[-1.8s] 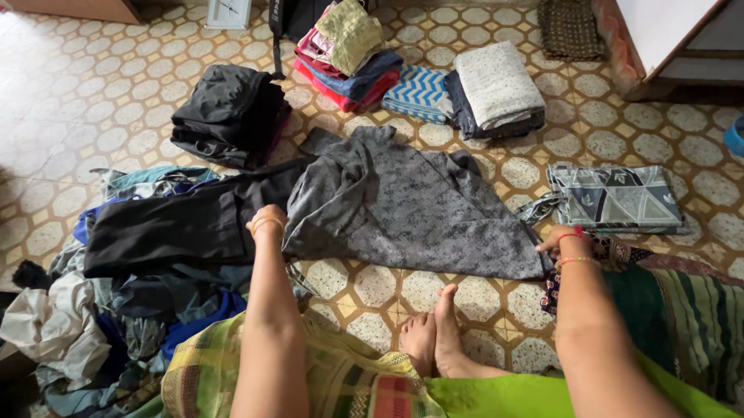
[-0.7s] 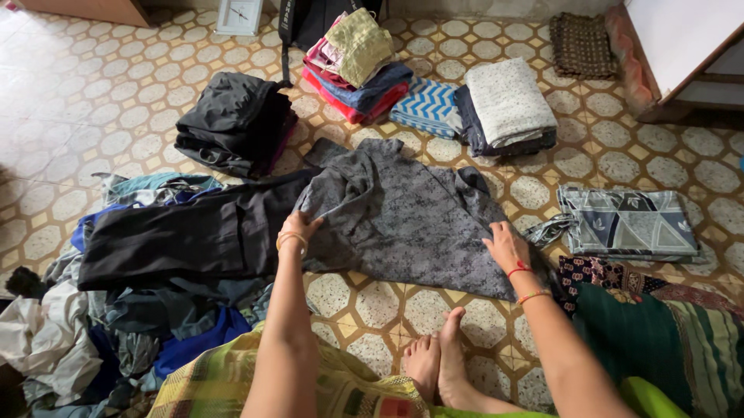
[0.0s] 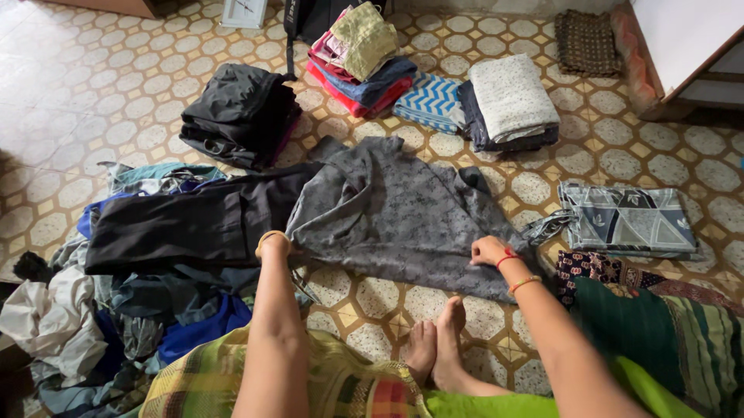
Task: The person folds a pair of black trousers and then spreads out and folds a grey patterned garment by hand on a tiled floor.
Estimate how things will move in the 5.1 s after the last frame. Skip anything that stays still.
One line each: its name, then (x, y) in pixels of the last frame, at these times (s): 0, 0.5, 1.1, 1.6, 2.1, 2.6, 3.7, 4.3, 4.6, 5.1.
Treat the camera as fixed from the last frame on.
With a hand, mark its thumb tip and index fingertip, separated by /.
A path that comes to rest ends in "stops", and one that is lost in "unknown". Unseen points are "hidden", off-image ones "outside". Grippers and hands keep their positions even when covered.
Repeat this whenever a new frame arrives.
grey patterned garment: (405, 221) (402, 222) (410, 218) (418, 217) (414, 219) (415, 216) (419, 217) (419, 222) (420, 215) (419, 226)
left hand: (305, 254)/(286, 256) (306, 200)/(298, 192) (365, 223)/(353, 201) (368, 221)/(355, 200) (369, 222)/(355, 201) (363, 211)/(360, 202) (387, 228)/(385, 231) (386, 220)/(386, 219) (435, 235)/(432, 240) (358, 206)/(359, 203)
right hand: (468, 265)/(473, 257) (466, 267)/(474, 260) (471, 210)/(494, 188) (584, 201)/(580, 207) (450, 224)/(461, 206) (449, 225)/(465, 206) (447, 227)/(460, 208) stops

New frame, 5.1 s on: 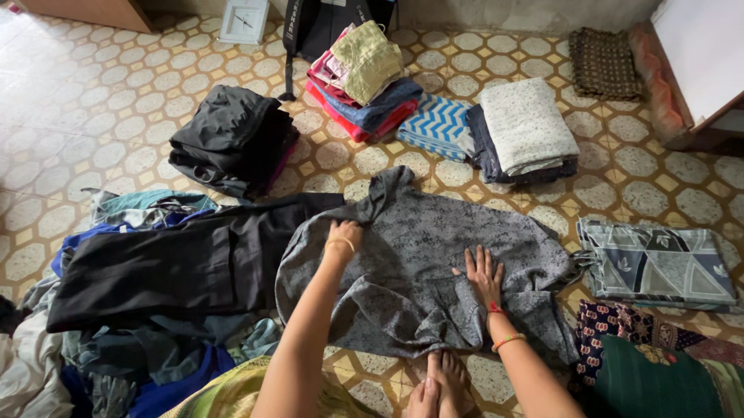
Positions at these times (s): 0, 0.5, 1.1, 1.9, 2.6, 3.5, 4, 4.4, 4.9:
left hand: (356, 237)/(357, 233) (335, 204)/(327, 189) (309, 219)/(302, 218) (289, 238)/(293, 230) (339, 264)/(345, 252) (341, 268)/(341, 265) (338, 268)/(339, 270) (348, 265)/(340, 267) (344, 264)/(342, 264)
right hand: (451, 270)/(468, 245) (453, 270)/(469, 246) (453, 271)/(468, 246) (454, 270)/(467, 245) (452, 272)/(466, 246) (457, 270)/(465, 246) (468, 266)/(465, 245) (454, 272)/(466, 247) (462, 267)/(465, 246)

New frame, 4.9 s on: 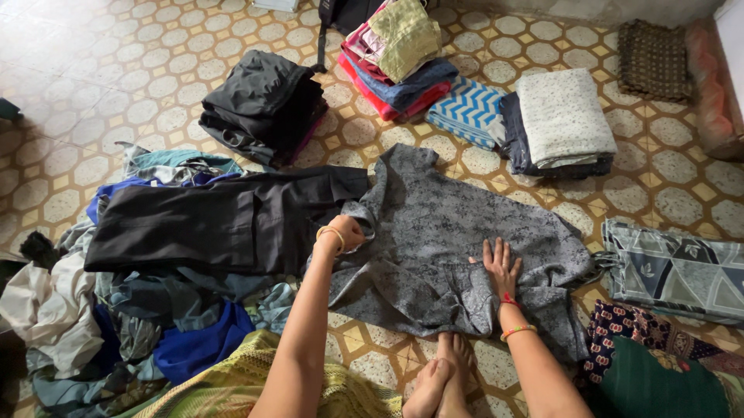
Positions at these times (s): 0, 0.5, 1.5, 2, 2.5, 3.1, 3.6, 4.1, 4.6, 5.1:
grey patterned garment: (448, 246) (447, 247) (437, 247) (433, 241) (438, 245) (449, 258) (437, 249) (438, 246) (436, 249) (441, 245)
left hand: (363, 240)/(360, 240) (364, 239)/(361, 237) (361, 211)/(362, 193) (345, 225)/(327, 205) (432, 262)/(419, 254) (433, 260)/(442, 251) (383, 243)/(370, 222) (342, 266)/(342, 257) (328, 215)/(326, 216) (325, 239)/(314, 235)
right hand: (480, 255)/(486, 233) (478, 255)/(487, 233) (475, 258)/(487, 234) (470, 257)/(488, 234) (509, 258)/(512, 247) (540, 290)/(543, 285) (522, 302)/(530, 284) (525, 303)/(538, 287) (531, 297)/(539, 289) (543, 304)/(554, 284)

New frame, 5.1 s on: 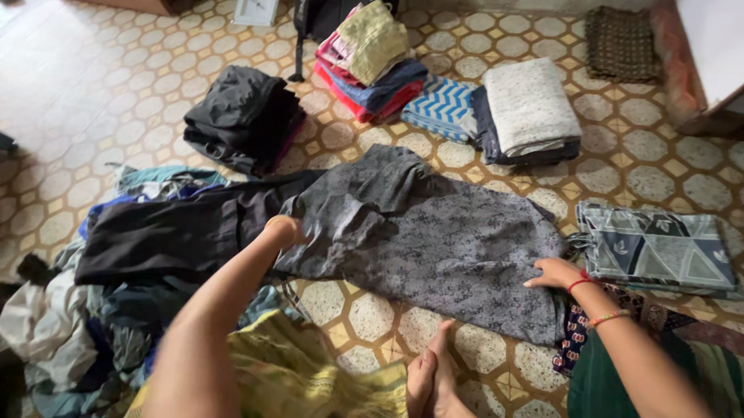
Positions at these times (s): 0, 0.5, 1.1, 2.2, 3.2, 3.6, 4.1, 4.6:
grey patterned garment: (418, 239) (414, 232) (411, 236) (408, 231) (404, 232) (404, 236) stops
left hand: (308, 243)/(297, 241) (306, 257)/(297, 242) (286, 266)/(296, 257) (389, 280)/(395, 252) (357, 206)/(358, 204) (338, 219)/(341, 220) (325, 237)/(328, 234) (323, 228)/(323, 232)
right hand: (519, 287)/(531, 266) (524, 283)/(541, 282) (539, 329)/(563, 316) (471, 294)/(478, 259) (398, 223)/(403, 194) (397, 199)/(395, 196) (439, 223)/(443, 215) (394, 247)/(398, 238)

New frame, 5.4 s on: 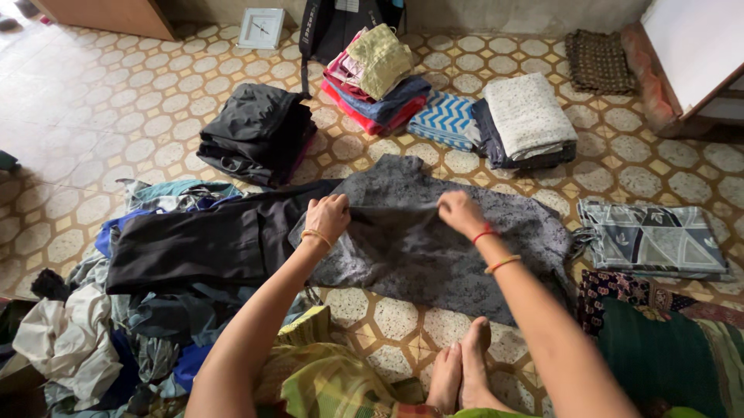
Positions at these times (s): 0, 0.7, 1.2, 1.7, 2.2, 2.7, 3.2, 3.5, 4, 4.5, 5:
left hand: (347, 210)/(345, 207) (358, 215)/(357, 212) (357, 286)/(361, 280) (325, 215)/(324, 213) (341, 234)/(328, 237) (336, 232)/(322, 237) (331, 255)/(323, 248) (351, 238)/(340, 235) (354, 238)/(355, 236) (342, 245)/(336, 235) (311, 272)/(306, 272)
right hand: (442, 205)/(441, 203) (492, 228)/(491, 216) (502, 321)/(501, 308) (507, 288)/(531, 297) (500, 279)/(509, 289) (501, 276)/(508, 272) (509, 287)/(517, 284) (509, 281)/(512, 284) (513, 280)/(525, 282) (508, 293)/(531, 298) (537, 325)/(546, 315)

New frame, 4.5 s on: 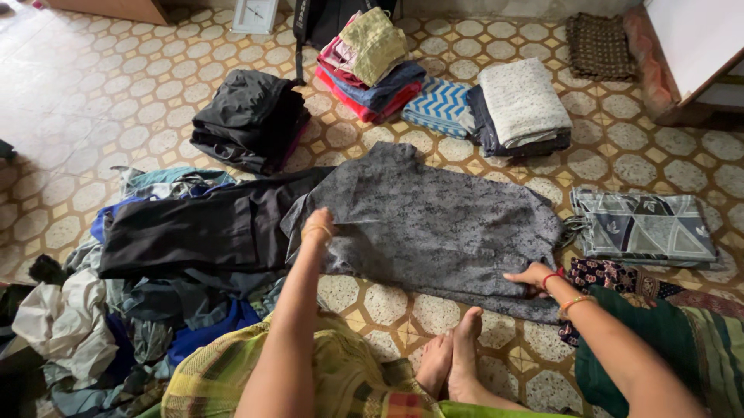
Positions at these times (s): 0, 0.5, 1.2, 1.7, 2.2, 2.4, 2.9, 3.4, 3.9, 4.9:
folded grey triangle-print cloth: (643, 225) (643, 225) (643, 225) (643, 225) (643, 225) (643, 225) (643, 225) (643, 225) (643, 212) (666, 190)
left hand: (336, 229)/(330, 220) (305, 256)/(300, 256) (289, 252)/(283, 242) (292, 230)/(291, 230) (405, 279)/(411, 254) (395, 267)/(397, 236) (405, 252)/(398, 220) (421, 248)/(410, 221) (436, 230)/(419, 208) (436, 228)/(421, 208)
right hand: (499, 278)/(522, 284) (527, 309)/(536, 300) (520, 313)/(531, 295) (529, 317)/(540, 304) (489, 295)/(491, 277) (498, 294)/(496, 282) (468, 281)/(477, 266) (530, 231)/(548, 210) (586, 232)/(598, 209) (553, 180)/(560, 175)

